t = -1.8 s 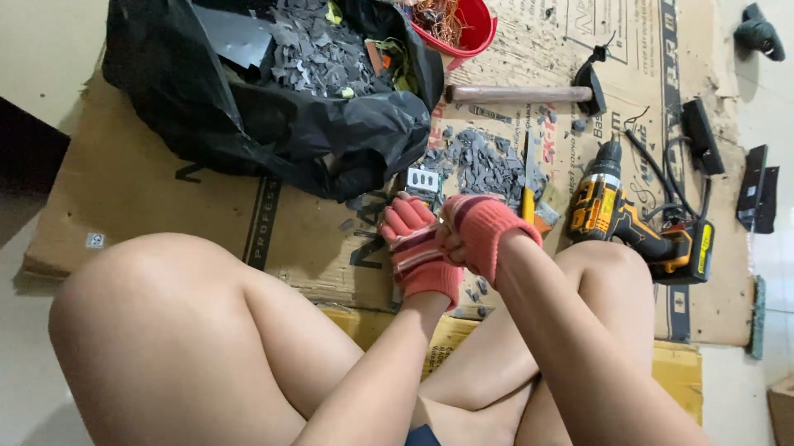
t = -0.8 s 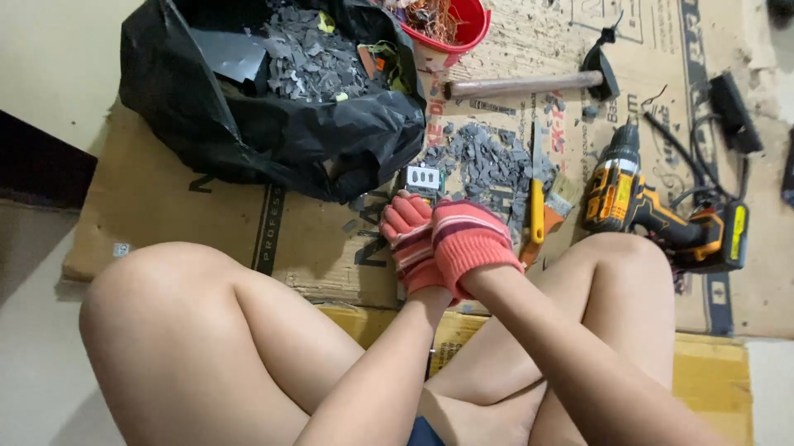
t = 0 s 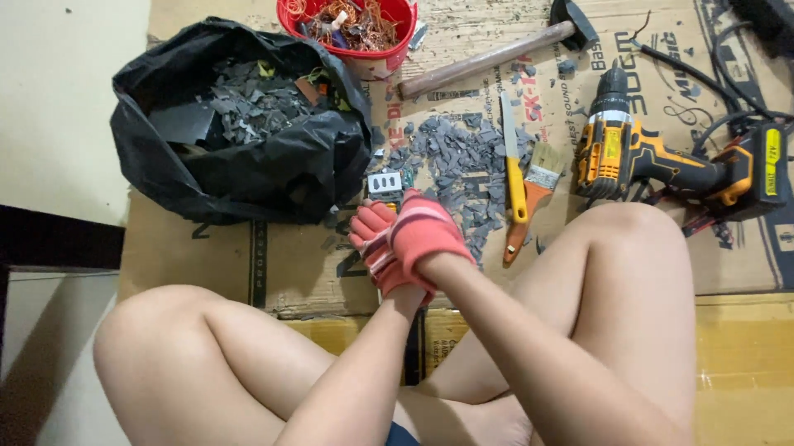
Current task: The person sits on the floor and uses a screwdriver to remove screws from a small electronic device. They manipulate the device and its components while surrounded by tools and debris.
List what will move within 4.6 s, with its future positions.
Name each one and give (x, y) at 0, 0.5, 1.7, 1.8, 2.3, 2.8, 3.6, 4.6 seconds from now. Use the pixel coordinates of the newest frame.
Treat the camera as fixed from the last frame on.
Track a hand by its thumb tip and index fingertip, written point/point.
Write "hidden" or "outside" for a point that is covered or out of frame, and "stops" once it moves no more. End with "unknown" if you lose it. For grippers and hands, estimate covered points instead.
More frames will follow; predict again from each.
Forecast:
small screwdriver: (404, 191) (431, 195) (440, 198) (439, 204) (437, 197) (440, 194) (421, 201) hidden
left hand: (394, 208)/(376, 208) (433, 232)/(373, 204) (428, 235)/(369, 204) (422, 228)/(367, 204) (429, 235)/(366, 206) (432, 230)/(368, 201) (433, 235)/(372, 204) (414, 210)/(379, 202)
right hand: (411, 189)/(381, 200) (432, 199)/(431, 187) (449, 211)/(437, 188) (440, 215)/(427, 198) (437, 201)/(427, 188) (444, 199)/(434, 189) (434, 211)/(421, 194) (436, 243)/(429, 213)

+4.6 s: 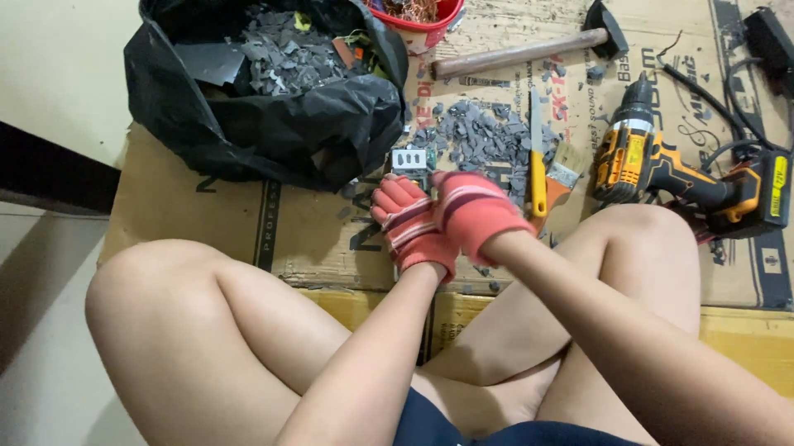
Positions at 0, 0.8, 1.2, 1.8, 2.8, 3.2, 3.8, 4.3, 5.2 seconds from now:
small screwdriver: hidden hidden (436, 187) (504, 176) (464, 194) (477, 184) (496, 170) (480, 192) hidden
left hand: (434, 192)/(398, 180) (422, 190)/(392, 179) (441, 208)/(389, 185) (447, 217)/(398, 179) (443, 218)/(392, 173) (452, 212)/(393, 176) (450, 212)/(391, 176) (447, 214)/(391, 176) (441, 206)/(392, 176)
right hand: (447, 230)/(442, 199) (432, 204)/(434, 201) (440, 180)/(429, 203) (505, 180)/(500, 166) (467, 204)/(456, 189) (458, 178)/(442, 157) (500, 185)/(492, 162) (484, 204)/(477, 187) (454, 213)/(446, 202)

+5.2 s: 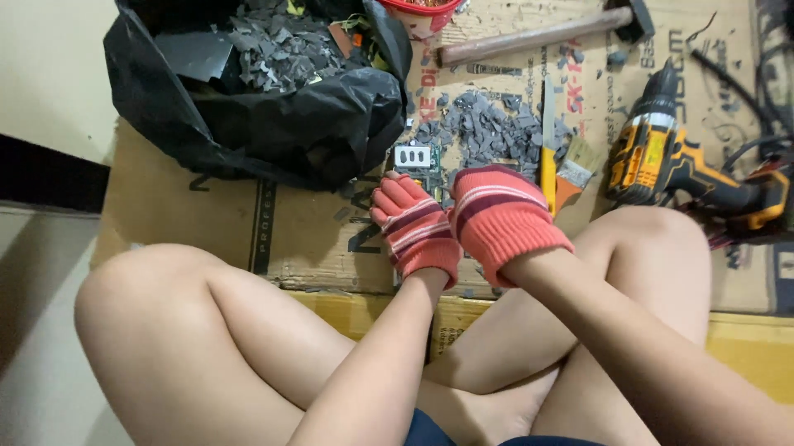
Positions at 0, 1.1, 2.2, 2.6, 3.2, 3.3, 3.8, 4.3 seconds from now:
small screwdriver: hidden hidden hidden (449, 202) (462, 194) (464, 192) (473, 186) (481, 199)
left hand: (444, 207)/(392, 177) (452, 210)/(396, 178) (450, 203)/(397, 179) (423, 188)/(391, 176) (440, 213)/(389, 178) (432, 202)/(390, 178) (451, 217)/(393, 178) (453, 216)/(392, 178)
right hand: (457, 226)/(448, 211) (464, 203)/(458, 211) (447, 221)/(448, 222) (445, 229)/(445, 230) (448, 217)/(448, 214) (438, 214)/(441, 209) (470, 192)/(471, 182) (480, 204)/(479, 195)

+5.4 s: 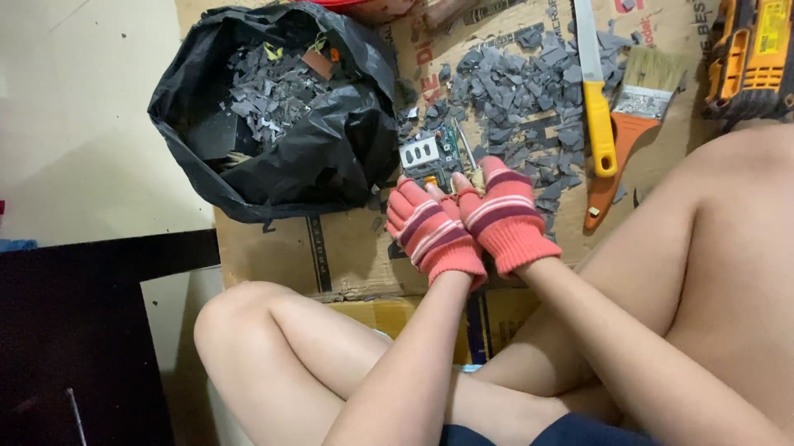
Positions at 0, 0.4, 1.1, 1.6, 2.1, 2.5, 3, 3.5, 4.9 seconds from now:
small electronic device with exposed circuit board: (433, 176) (433, 174) (431, 180) (434, 196) (453, 189) (452, 191) (456, 186) (459, 180) (447, 180)
small screwdriver: (474, 170) (474, 170) (484, 227) (508, 215) (532, 209) (502, 239) (481, 247) (472, 237) (501, 234)
left hand: (434, 190)/(406, 183) (434, 190)/(406, 183) (440, 188)/(405, 184) (478, 243)/(412, 214) (485, 233)/(419, 198) (484, 233)/(420, 203) (484, 226)/(424, 199) (487, 231)/(431, 199) (472, 218)/(416, 188)
right hand: (453, 181)/(473, 176) (458, 180)/(476, 174) (494, 236)/(480, 212) (513, 238)/(517, 204) (523, 220)/(522, 196) (502, 260)/(504, 227) (480, 284)/(481, 249) (466, 271)/(472, 243) (498, 252)/(512, 227)

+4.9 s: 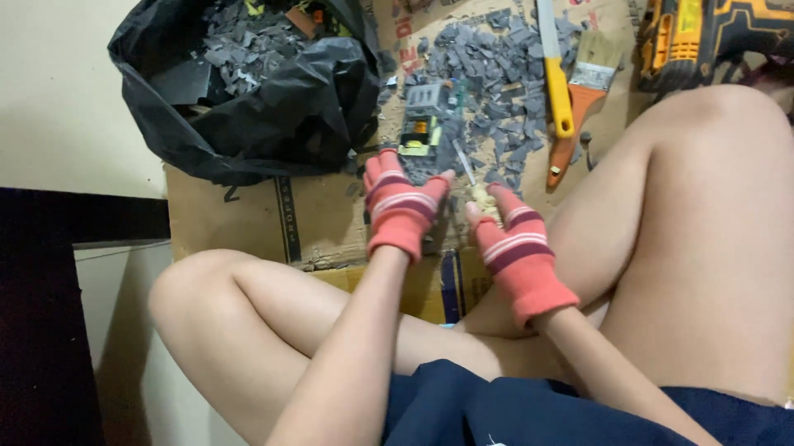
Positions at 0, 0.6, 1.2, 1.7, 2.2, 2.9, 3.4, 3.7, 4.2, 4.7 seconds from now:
small screwdriver: (476, 190) (467, 173) (459, 173) (470, 172) (469, 173) (466, 171) (476, 164) (474, 168) (467, 180) (457, 167)
left hand: (448, 179)/(393, 153) (440, 181)/(392, 156) (438, 182)/(393, 152) (452, 185)/(398, 151) (448, 188)/(397, 153) (448, 187)/(397, 152) (450, 184)/(397, 150) (449, 184)/(397, 151) (430, 180)/(386, 147) (430, 181)/(388, 146)
right hand: (475, 204)/(485, 186) (470, 189)/(467, 163) (453, 186)/(453, 164) (458, 191)/(460, 170) (472, 181)/(469, 165) (465, 176)/(468, 166) (484, 181)/(471, 168) (475, 172)/(474, 175) (464, 194)/(463, 173) (454, 176)/(456, 162)

